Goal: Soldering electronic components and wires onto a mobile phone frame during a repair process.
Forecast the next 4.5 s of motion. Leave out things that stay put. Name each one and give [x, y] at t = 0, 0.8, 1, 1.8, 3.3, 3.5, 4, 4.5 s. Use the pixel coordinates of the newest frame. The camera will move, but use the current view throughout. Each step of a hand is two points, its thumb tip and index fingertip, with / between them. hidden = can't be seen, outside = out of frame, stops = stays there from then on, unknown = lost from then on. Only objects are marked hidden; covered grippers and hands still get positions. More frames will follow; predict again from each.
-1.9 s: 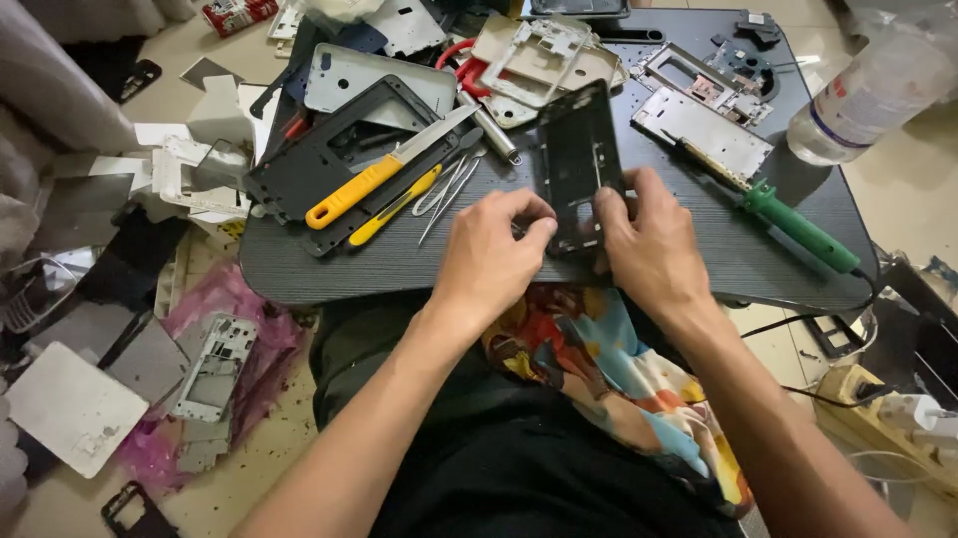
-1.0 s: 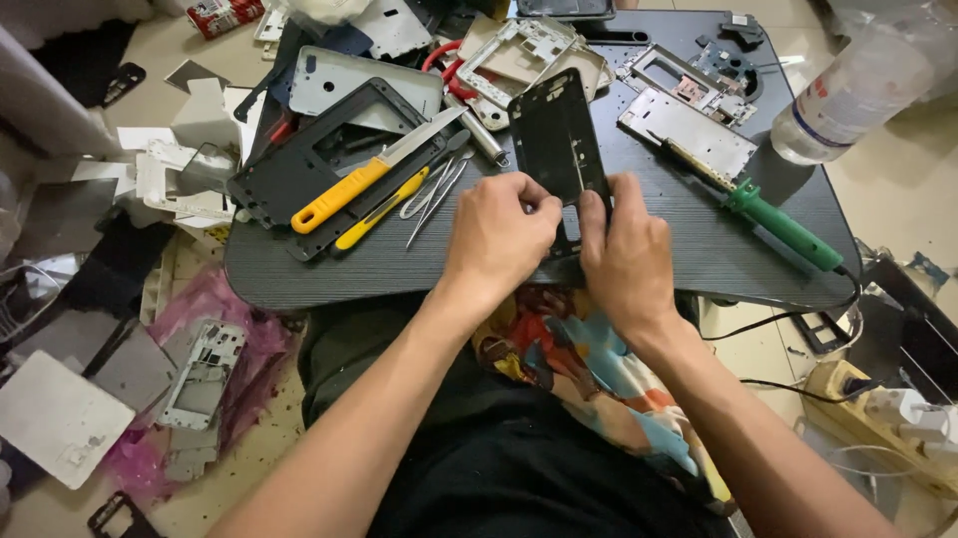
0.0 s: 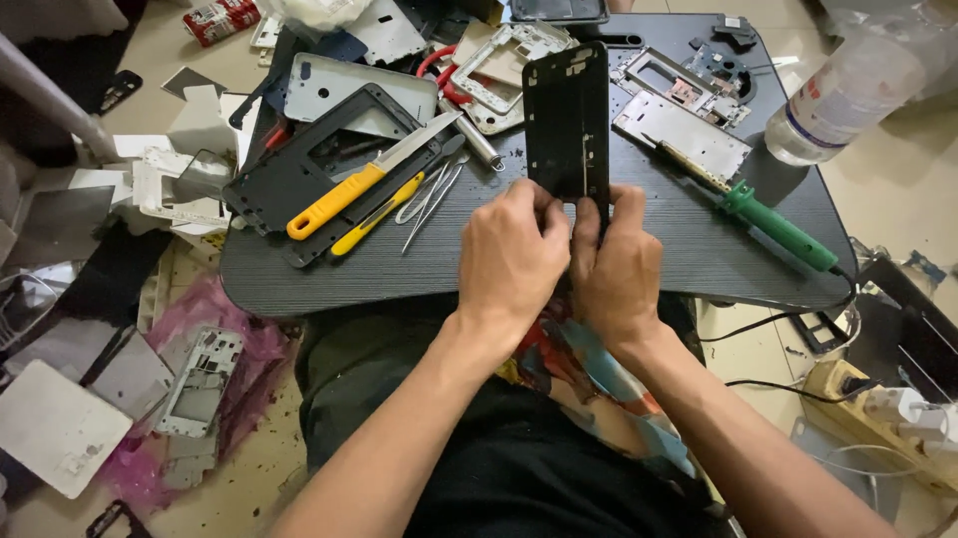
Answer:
left hand: [555, 208]/[550, 214] [564, 225]/[558, 234] [560, 218]/[555, 228] [561, 219]/[554, 228] [561, 218]/[554, 228] [557, 220]/[554, 229] stops

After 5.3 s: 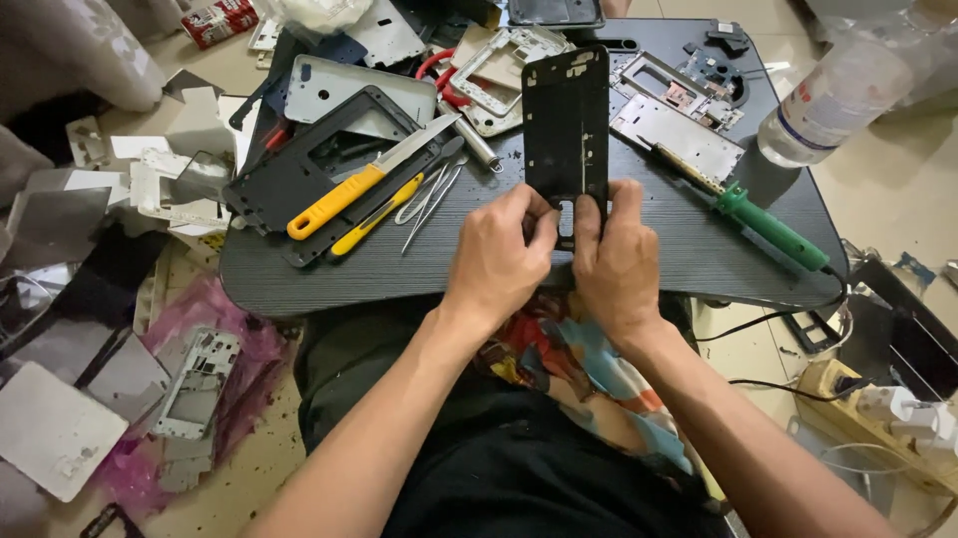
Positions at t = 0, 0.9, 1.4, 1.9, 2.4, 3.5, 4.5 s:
left hand: [552, 213]/[548, 222] [545, 221]/[539, 231] [530, 208]/[539, 212] [540, 212]/[539, 218] [534, 222]/[537, 231] [549, 221]/[543, 233] [546, 217]/[542, 229]

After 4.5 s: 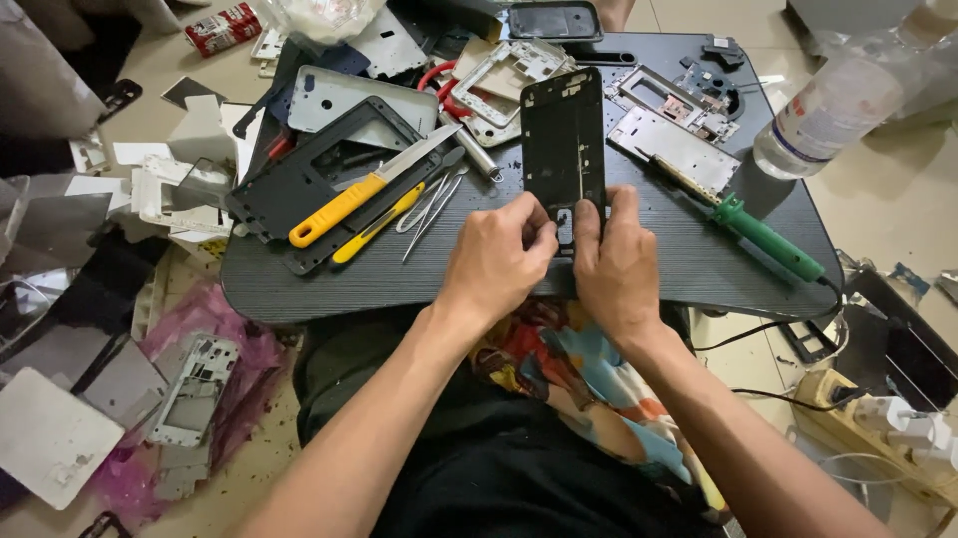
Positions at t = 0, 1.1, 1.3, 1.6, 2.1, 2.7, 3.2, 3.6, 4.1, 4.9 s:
black phone frame: [564, 161] [559, 161] [560, 163] [560, 162] [558, 164] [519, 209] [546, 223] [562, 204] [546, 230] [552, 245]
left hand: [546, 228]/[542, 239] [546, 230]/[540, 241] [545, 238]/[539, 248] [546, 238]/[540, 248] [535, 228]/[535, 241] [438, 203]/[447, 206] [451, 212]/[449, 217] [451, 207]/[454, 213] [475, 223]/[473, 229] [505, 236]/[503, 241]
right hand: [582, 205]/[591, 203] [578, 207]/[587, 204] [581, 205]/[589, 205] [584, 204]/[590, 205] [581, 207]/[587, 206] [568, 230]/[559, 214] [595, 247]/[594, 214] [622, 186]/[627, 182] [601, 188]/[599, 161] [571, 241]/[568, 199]

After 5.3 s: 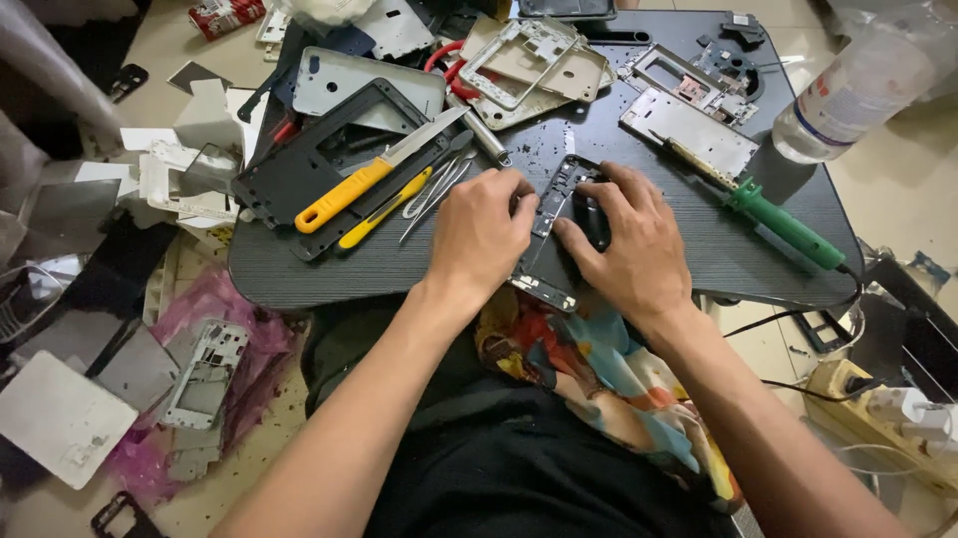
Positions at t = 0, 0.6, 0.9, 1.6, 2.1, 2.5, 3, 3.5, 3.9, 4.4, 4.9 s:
black phone frame: [566, 233] [565, 219] [592, 223] [579, 251] [574, 251] [574, 252] stops
left hand: [530, 200]/[528, 203] [523, 216]/[523, 221] [522, 207]/[524, 208] [522, 200]/[518, 204] [513, 200]/[516, 207] [518, 207]/[519, 215] [510, 199]/[510, 202] [511, 205]/[511, 213] [507, 204]/[508, 211] [513, 204]/[511, 212] [516, 200]/[513, 205]
right hand: [556, 225]/[581, 187] [582, 226]/[619, 169] [615, 200]/[609, 167] [567, 210]/[587, 221] [563, 211]/[586, 222] [565, 210]/[584, 221] [566, 210]/[584, 220] [563, 215]/[583, 223] stops

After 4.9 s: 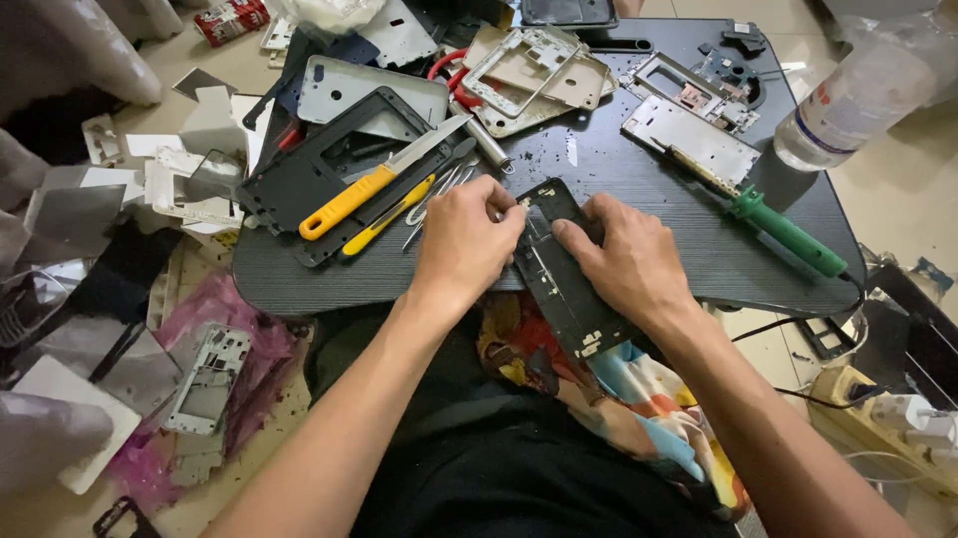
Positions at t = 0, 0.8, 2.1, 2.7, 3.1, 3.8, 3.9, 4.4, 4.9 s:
left hand: [518, 212]/[516, 217] [514, 227]/[513, 227] [507, 216]/[511, 211] [504, 220]/[513, 215] [500, 216]/[509, 210] [503, 217]/[512, 214] [506, 218]/[516, 214] [502, 217]/[511, 214] [505, 227]/[516, 223]

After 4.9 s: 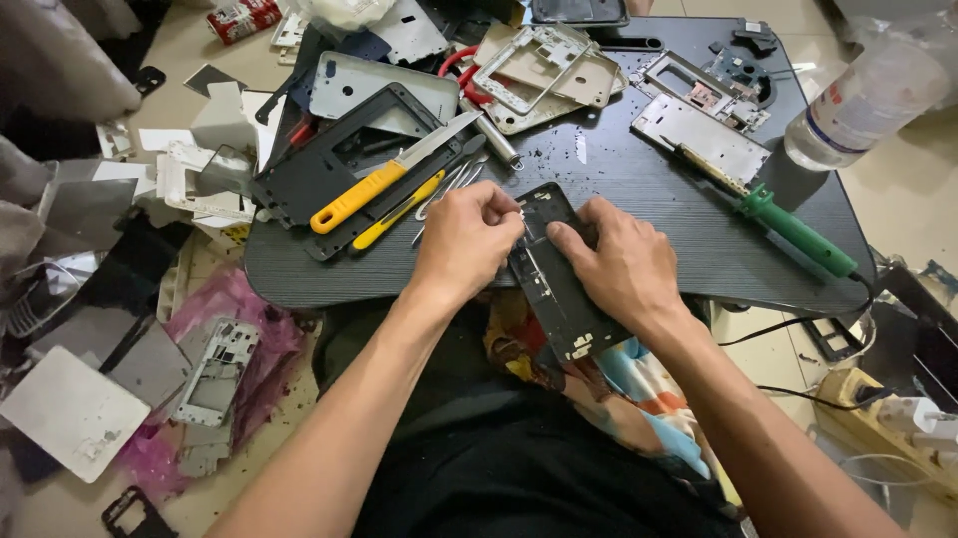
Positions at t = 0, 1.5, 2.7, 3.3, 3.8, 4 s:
black phone frame: [564, 271] [564, 270] [564, 269] [563, 267] [564, 268] [578, 250]
small silver metal blade: hidden hidden hidden hidden [514, 201] [498, 176]
left hand: [511, 222]/[522, 218] [509, 217]/[516, 215] [517, 223]/[525, 221] [510, 214]/[519, 211] [510, 208]/[514, 200] [496, 187]/[490, 177]
right hand: [557, 230]/[580, 236] [556, 229]/[579, 237] [557, 228]/[582, 236] [558, 226]/[579, 234] [555, 228]/[581, 234] [565, 219]/[567, 192]

